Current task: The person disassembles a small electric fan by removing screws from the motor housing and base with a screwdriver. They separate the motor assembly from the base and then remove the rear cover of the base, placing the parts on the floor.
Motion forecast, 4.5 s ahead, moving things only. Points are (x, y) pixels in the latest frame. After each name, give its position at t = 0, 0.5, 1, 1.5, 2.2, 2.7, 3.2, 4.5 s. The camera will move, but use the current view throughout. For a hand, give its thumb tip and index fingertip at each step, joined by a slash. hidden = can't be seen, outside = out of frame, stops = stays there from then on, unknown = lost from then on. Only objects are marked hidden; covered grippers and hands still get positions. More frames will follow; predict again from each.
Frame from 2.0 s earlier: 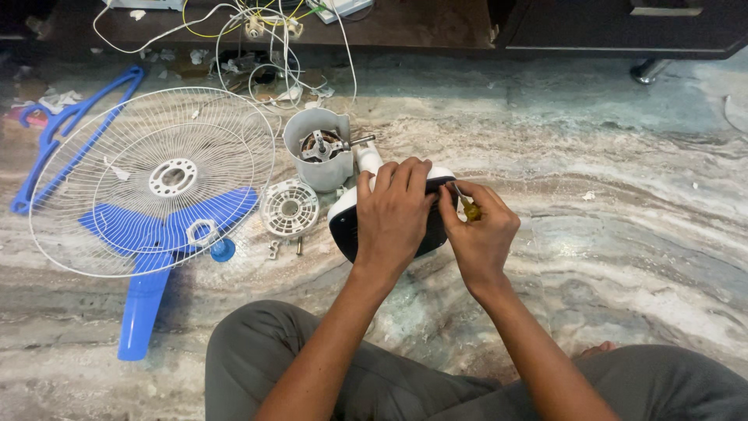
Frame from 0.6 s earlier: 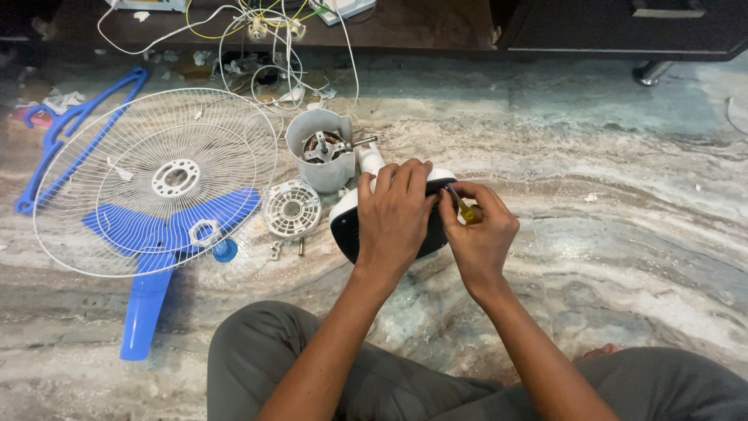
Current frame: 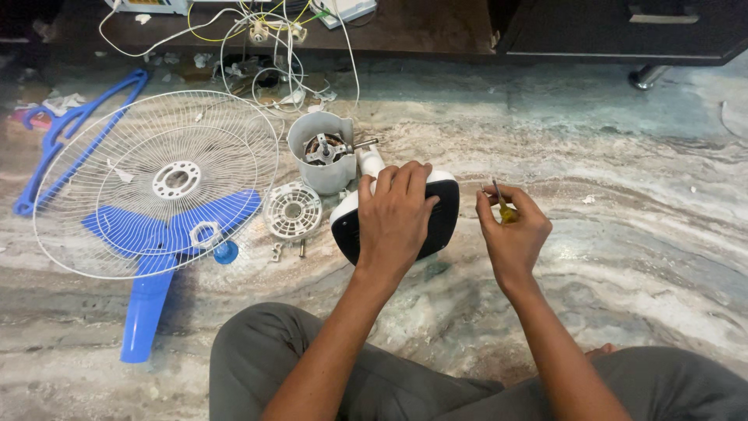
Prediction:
white fan base with black bottom cover: (394, 216) (392, 219) (394, 232) (434, 221) (455, 232) (444, 247) (445, 233) (443, 232)
yellow-handled screwdriver: (504, 207) (508, 224) (491, 240) (512, 239) (493, 221) (458, 233) (429, 243) (419, 230)
left hand: (436, 201)/(426, 166) (432, 201)/(422, 168) (421, 211)/(412, 174) (402, 215)/(379, 192) (436, 258)/(425, 217) (421, 226)/(408, 186) (407, 215)/(399, 180) (409, 214)/(404, 180)
right hand: (481, 196)/(487, 190) (489, 230)/(496, 227) (475, 225)/(465, 236) (475, 236)/(491, 221) (480, 230)/(476, 191) (444, 235)/(460, 220) (425, 248)/(425, 230) (429, 252)/(410, 218)

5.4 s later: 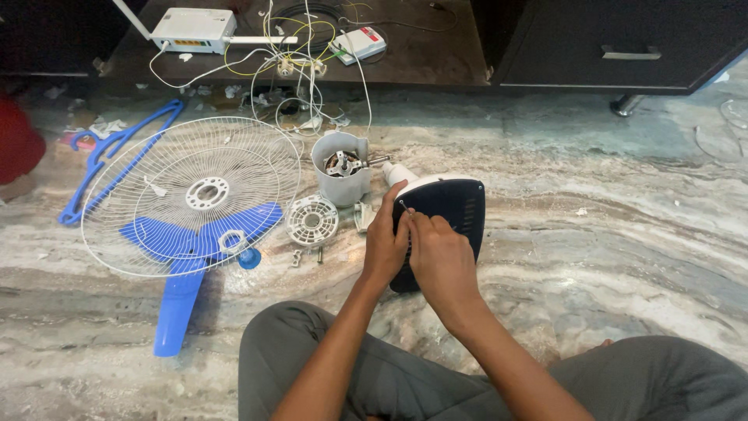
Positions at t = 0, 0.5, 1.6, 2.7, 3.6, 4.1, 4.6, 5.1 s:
right hand: (412, 224)/(413, 217) (420, 239)/(408, 218) (414, 229)/(409, 221) (414, 221)/(431, 202) (423, 223)/(436, 207) (419, 229)/(416, 216) (432, 225)/(436, 220) (432, 232)/(419, 222)

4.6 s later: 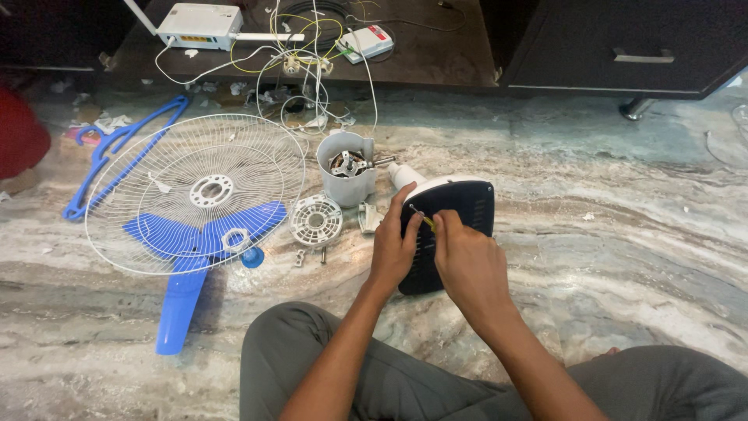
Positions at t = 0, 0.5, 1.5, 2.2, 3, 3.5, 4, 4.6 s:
white fan base with black bottom cover: (445, 229) (445, 229) (445, 230) (444, 227) (433, 234) (428, 236) (421, 239) (404, 227)
yellow-handled screwdriver: (429, 222) (427, 220) (431, 220) (425, 220) (528, 231) (505, 244) (517, 229) (465, 209)
small silver screw: (411, 206) (411, 206) (411, 206) (406, 206) (511, 227) hidden hidden hidden
left hand: (421, 213)/(411, 181) (419, 217)/(411, 186) (421, 215)/(412, 184) (415, 214)/(410, 182) (408, 208)/(401, 182) (410, 211)/(392, 188) (403, 220)/(423, 182) (434, 197)/(413, 172)
right hand: (439, 226)/(443, 221) (439, 234)/(426, 223) (445, 231)/(438, 218) (408, 210)/(416, 204) (511, 229)/(520, 225) (496, 248)/(504, 245) (503, 237)/(520, 227) (462, 214)/(460, 196)

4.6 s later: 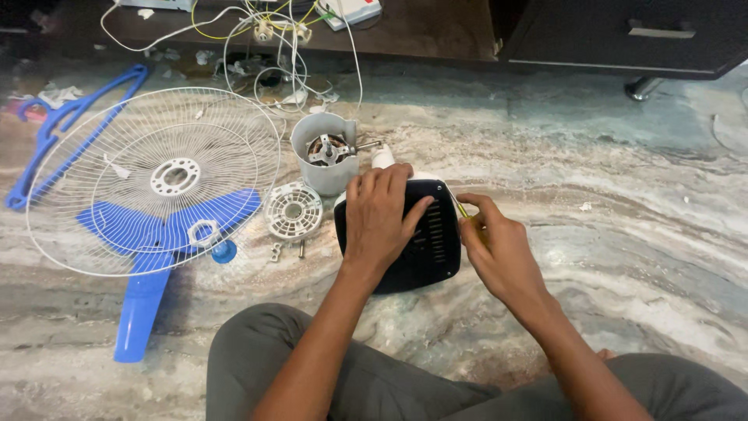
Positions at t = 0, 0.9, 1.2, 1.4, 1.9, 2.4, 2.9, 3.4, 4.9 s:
yellow-handled screwdriver: (466, 214) (465, 216) (462, 217) (465, 215) (482, 210) (484, 213) (487, 218) (484, 215) (483, 213)
left hand: (432, 199)/(408, 170) (433, 201)/(423, 167) (433, 201)/(423, 167) (439, 200)/(430, 168) (450, 198)/(444, 167) stops
right hand: (463, 220)/(461, 199) (462, 219)/(457, 204) (460, 221)/(455, 203) (464, 221)/(461, 208) (478, 215)/(473, 197) (468, 215)/(468, 192) (475, 216)/(470, 197) (471, 206)/(481, 185) (472, 207)/(474, 201)

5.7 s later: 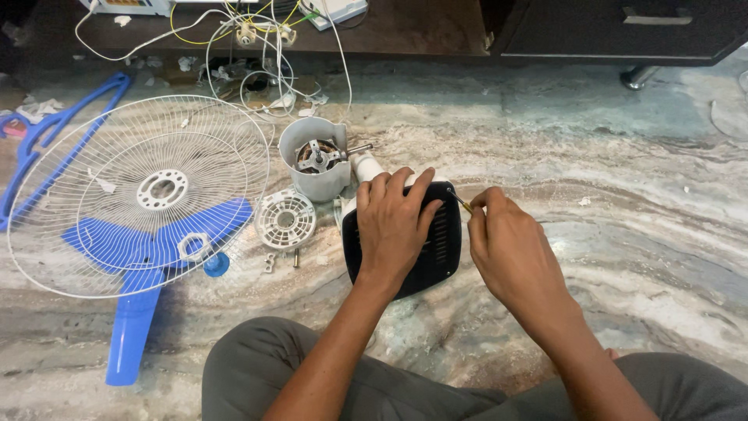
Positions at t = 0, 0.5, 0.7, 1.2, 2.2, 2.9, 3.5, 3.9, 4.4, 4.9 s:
right hand: (474, 210)/(480, 209) (478, 217)/(461, 209) (459, 220)/(467, 189) (469, 213)/(470, 202) (466, 207)/(470, 207) (476, 211)/(480, 211) (456, 222)/(471, 188) (471, 208)/(470, 192) (486, 226)/(480, 210) (445, 195)/(456, 190)

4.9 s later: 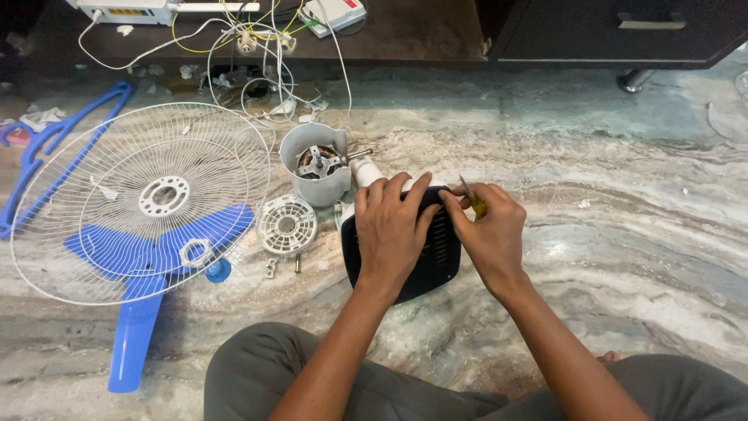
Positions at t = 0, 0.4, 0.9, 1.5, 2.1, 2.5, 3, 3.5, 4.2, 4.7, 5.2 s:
white fan base with black bottom cover: (400, 239) (400, 238) (400, 247) (433, 258) (445, 233) (454, 235) (443, 261) (426, 241) (422, 231) stops
yellow-handled screwdriver: (476, 202) (471, 207) (515, 227) (530, 239) (524, 231) (533, 225) (459, 237) (421, 253) (399, 256) (401, 253) (400, 250)
small silver screw: (445, 192) (445, 194) (490, 232) hidden hidden hidden hidden hidden hidden hidden hidden
left hand: (436, 208)/(426, 173) (436, 207)/(425, 173) (432, 212)/(420, 180) (409, 225)/(383, 200) (398, 237)/(382, 221) (401, 263)/(392, 250) (412, 242)/(399, 199) (389, 234)/(378, 200) (391, 232)/(387, 187) stops
right hand: (445, 197)/(457, 192) (447, 199)/(453, 189) (489, 228)/(497, 228) (504, 239)/(513, 239) (496, 226)/(505, 215) (496, 225)/(510, 191) (448, 240)/(465, 211) (412, 267)/(409, 231) (395, 260)/(393, 245) (398, 259)/(395, 245) (402, 258)/(395, 245)

